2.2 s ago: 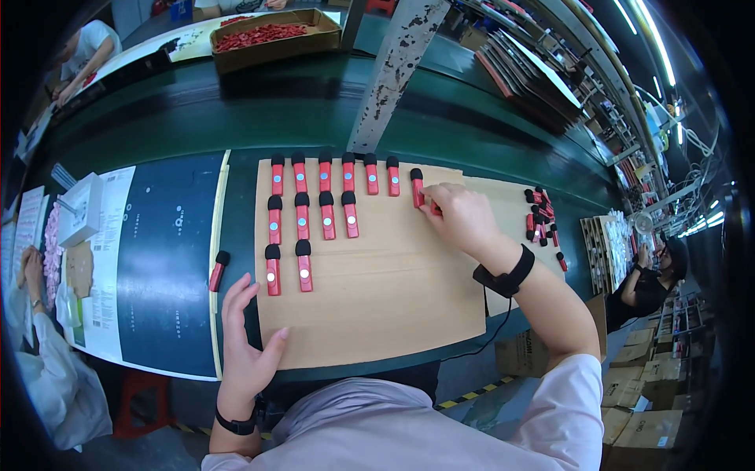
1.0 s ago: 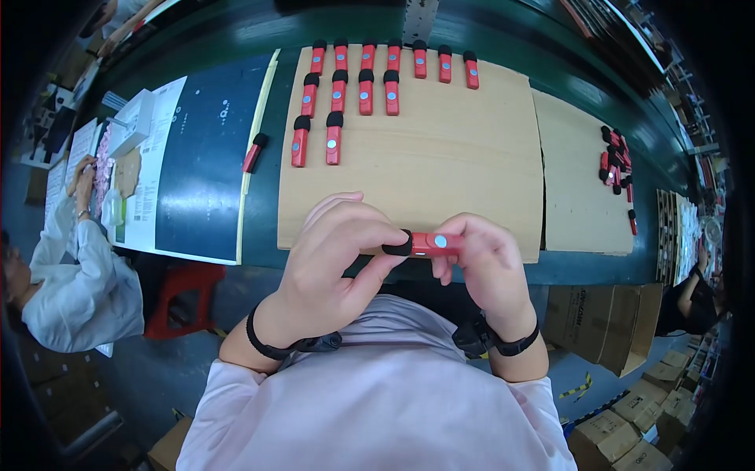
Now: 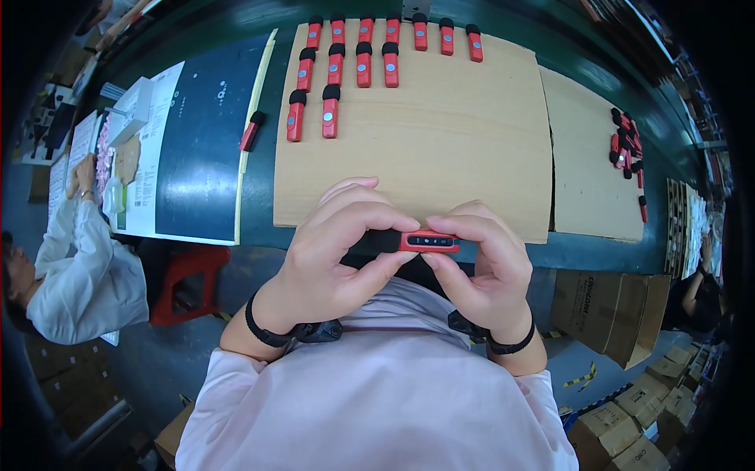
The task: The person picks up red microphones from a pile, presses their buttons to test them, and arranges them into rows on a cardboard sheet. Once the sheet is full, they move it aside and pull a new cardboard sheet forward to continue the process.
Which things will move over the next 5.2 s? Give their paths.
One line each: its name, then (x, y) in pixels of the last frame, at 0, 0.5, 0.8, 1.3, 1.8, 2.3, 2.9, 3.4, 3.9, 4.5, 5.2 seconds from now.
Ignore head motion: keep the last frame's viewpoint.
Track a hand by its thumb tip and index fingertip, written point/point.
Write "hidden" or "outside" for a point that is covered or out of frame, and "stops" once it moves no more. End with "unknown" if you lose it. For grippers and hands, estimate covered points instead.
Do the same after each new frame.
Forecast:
red microphone with black foam tip: (418, 241) (412, 232) (408, 229) (464, 121) (501, 65) (501, 52) stops
red microphone with black foam tip: (251, 131) (251, 131) (251, 131) (251, 131) (251, 131) (253, 136) (258, 134) (234, 139) (237, 137) (239, 135) (241, 131)
red microphone with black foam tip: hidden hidden hidden hidden hidden hidden hidden (630, 133) (613, 150) (603, 142) (454, 205)
left hand: (403, 257)/(408, 225) (402, 250)/(404, 217) (401, 244)/(403, 214) (309, 193)/(291, 161) (227, 150)/(219, 139) (256, 147)/(244, 140) (264, 143)/(253, 140) (234, 143)/(228, 140) (236, 141)/(227, 136) (209, 109)/(162, 81) (309, 218)/(288, 155)
right hand: (427, 255)/(434, 222) (426, 248)/(430, 218) (424, 243)/(424, 215) (493, 149)/(478, 120) (517, 89)/(513, 72) (527, 84)/(521, 58) (531, 178)/(529, 154) (554, 200)/(555, 185) (613, 153)/(619, 155) (603, 134)/(606, 143) (474, 226)/(492, 201)

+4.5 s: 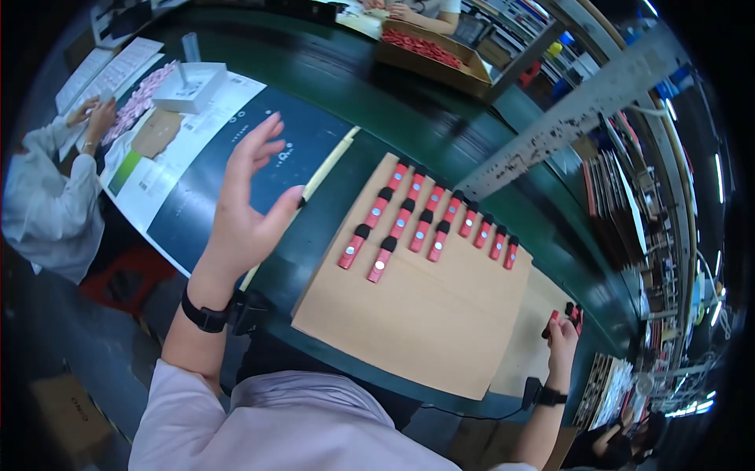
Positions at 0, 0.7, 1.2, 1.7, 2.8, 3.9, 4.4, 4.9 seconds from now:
red microphone with black foam tip: (551, 325) (449, 370) (390, 346) (389, 351) (441, 351) (507, 279) (522, 259) (522, 259)
left hand: (294, 187)/(275, 123) (350, 346)/(364, 298) (367, 359)/(380, 333) (372, 364)/(385, 338) (396, 365)/(407, 338) (380, 366)/(398, 344) (375, 361)/(388, 344) (386, 364)/(398, 350)
right hand: (553, 319)/(553, 326) (448, 382)/(468, 369) (394, 368)/(401, 343) (393, 368)/(405, 344) (437, 362)/(445, 343) (521, 280)/(526, 267) (567, 331)/(572, 328) (546, 324)/(559, 326)

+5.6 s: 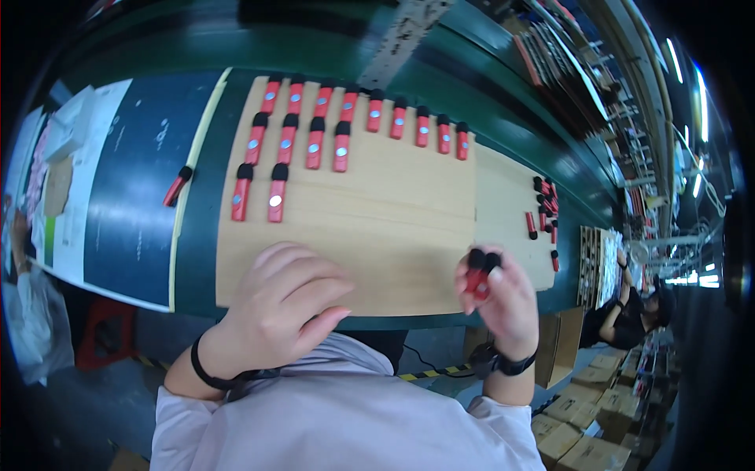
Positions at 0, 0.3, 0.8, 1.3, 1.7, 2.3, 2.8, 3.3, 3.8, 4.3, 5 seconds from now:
red microphone with black foam tip: (474, 272) (342, 306) (324, 293) (329, 303) (329, 302) (348, 310) (336, 281) (376, 175) (374, 153) stops
red microphone with black foam tip: (487, 274) (367, 298) (387, 285) (396, 309) (396, 311) (408, 322) (411, 300) (393, 208) (399, 192) (333, 299) (336, 310)
left hand: (338, 311)/(341, 289) (340, 322)/(344, 286) (306, 305)/(304, 285) (323, 316)/(323, 288) (329, 314)/(328, 287) (351, 315)/(354, 297) (316, 305)/(308, 266) (319, 310)/(324, 285) (318, 311)/(322, 286) (313, 314)/(319, 288) (323, 328)/(321, 291)
right hand: (496, 271)/(472, 252) (367, 309)/(358, 281) (378, 299)/(364, 266) (349, 313)/(358, 285) (349, 311)/(356, 287) (364, 310)/(369, 288) (368, 294)/(363, 262) (393, 201)/(389, 184) (396, 194)/(388, 166) (335, 323)/(329, 262) (347, 323)/(358, 296)

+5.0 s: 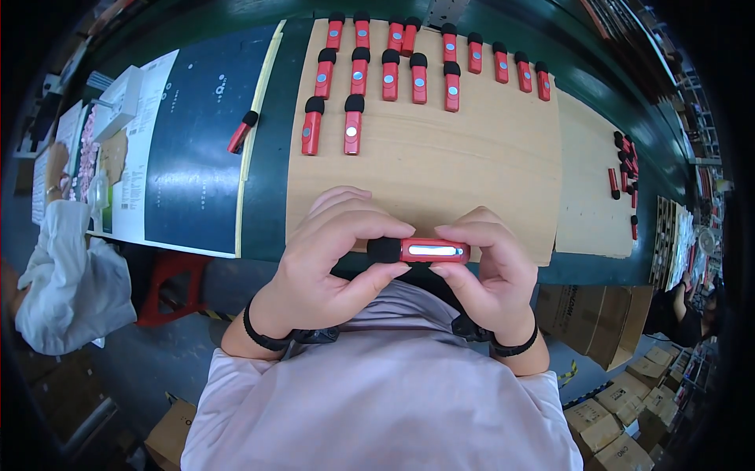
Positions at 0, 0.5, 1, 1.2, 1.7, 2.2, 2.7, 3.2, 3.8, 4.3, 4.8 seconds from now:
red microphone with black foam tip: (419, 250) (417, 254) (420, 255) (427, 250) (481, 158) (477, 116) (479, 95) stops
red microphone with black foam tip: (613, 183) (613, 183) (613, 183) (613, 183) (613, 183) (613, 183) (613, 183) (609, 185) (457, 257) (432, 258) (426, 258)
left hand: (402, 270)/(403, 227) (407, 270)/(418, 237) (413, 266)/(424, 240) (415, 263)/(427, 237) (398, 249)/(401, 215) (397, 248)/(400, 222) (392, 246)/(400, 219) (398, 246)/(405, 224) (422, 269)/(434, 234) (407, 274)/(412, 238) (403, 266)/(414, 236)
right hand: (429, 267)/(442, 235) (425, 268)/(441, 234) (426, 267)/(438, 236) (431, 265)/(447, 234) (489, 175)/(489, 150) (487, 147)/(484, 129) (530, 144)/(535, 120) (608, 188)/(615, 186) (450, 276)/(460, 239) (437, 269)/(446, 244) (433, 267)/(443, 237)

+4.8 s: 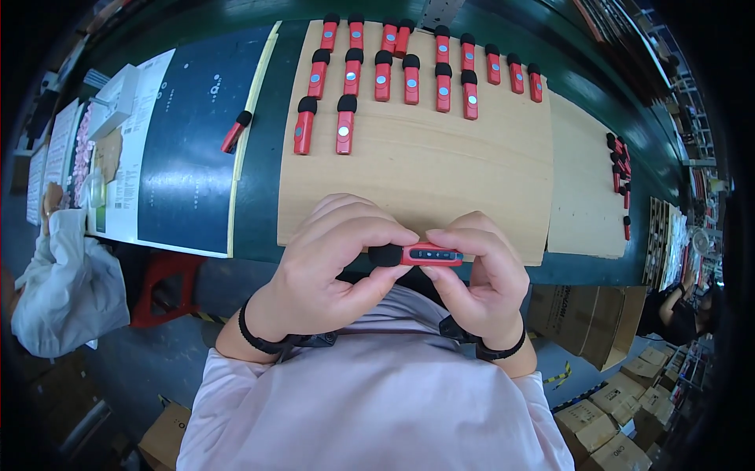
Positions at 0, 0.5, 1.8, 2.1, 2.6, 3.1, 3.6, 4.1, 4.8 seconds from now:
red microphone with black foam tip: (416, 256) (419, 246) (494, 113) (494, 106) stops
red microphone with black foam tip: (626, 228) (626, 228) (626, 228) (626, 228) (625, 225) (611, 199) (439, 259) (418, 255) (416, 256)
left hand: (394, 264)/(404, 234) (410, 264)/(408, 230) unknown
right hand: (423, 265)/(434, 236) (426, 264)/(438, 233) (502, 144)/(500, 125) (516, 143)/(518, 121) (624, 219)/(630, 213) (604, 203)/(607, 195) (451, 269)/(441, 239) (440, 272)/(451, 239) (434, 275)/(448, 248)

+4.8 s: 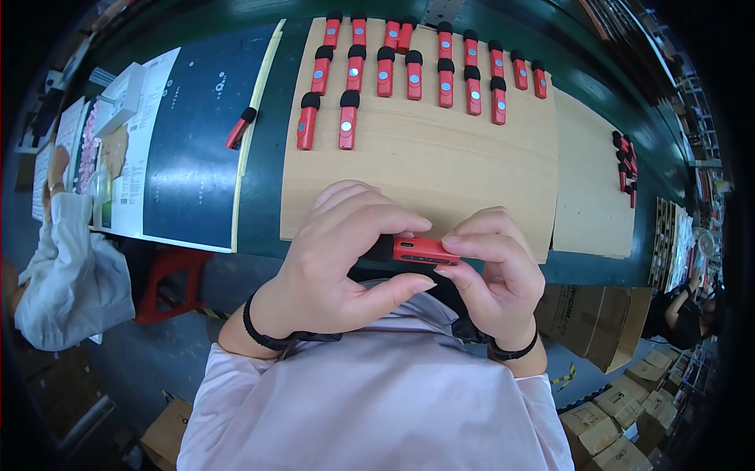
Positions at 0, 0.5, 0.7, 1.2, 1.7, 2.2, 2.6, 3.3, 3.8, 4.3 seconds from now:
red microphone with black foam tip: (416, 250) (425, 251) (435, 249) (524, 168) (519, 132) (520, 109) stops
red microphone with black foam tip: hidden hidden hidden hidden hidden hidden (621, 163) (627, 144) (630, 130) (585, 212)
red microphone with black foam tip: hidden hidden hidden hidden hidden hidden hidden (617, 144) (635, 137) (600, 216)
left hand: (420, 269)/(421, 232) (416, 264)/(425, 240) (420, 261)/(430, 236) (412, 254)/(413, 232) (418, 254)/(407, 232) (412, 253)/(411, 235) (405, 271)/(398, 254) (400, 273)/(407, 234) (387, 259)/(398, 218) (395, 265)/(408, 234)
right hand: (436, 270)/(449, 243) (439, 268)/(456, 237) (441, 264)/(454, 238) (524, 184)/(531, 162) (528, 161)/(528, 145) (550, 149)/(555, 131) (615, 167)/(621, 158) (624, 148)/(619, 136) (626, 137)/(629, 128) (587, 218)/(580, 187)

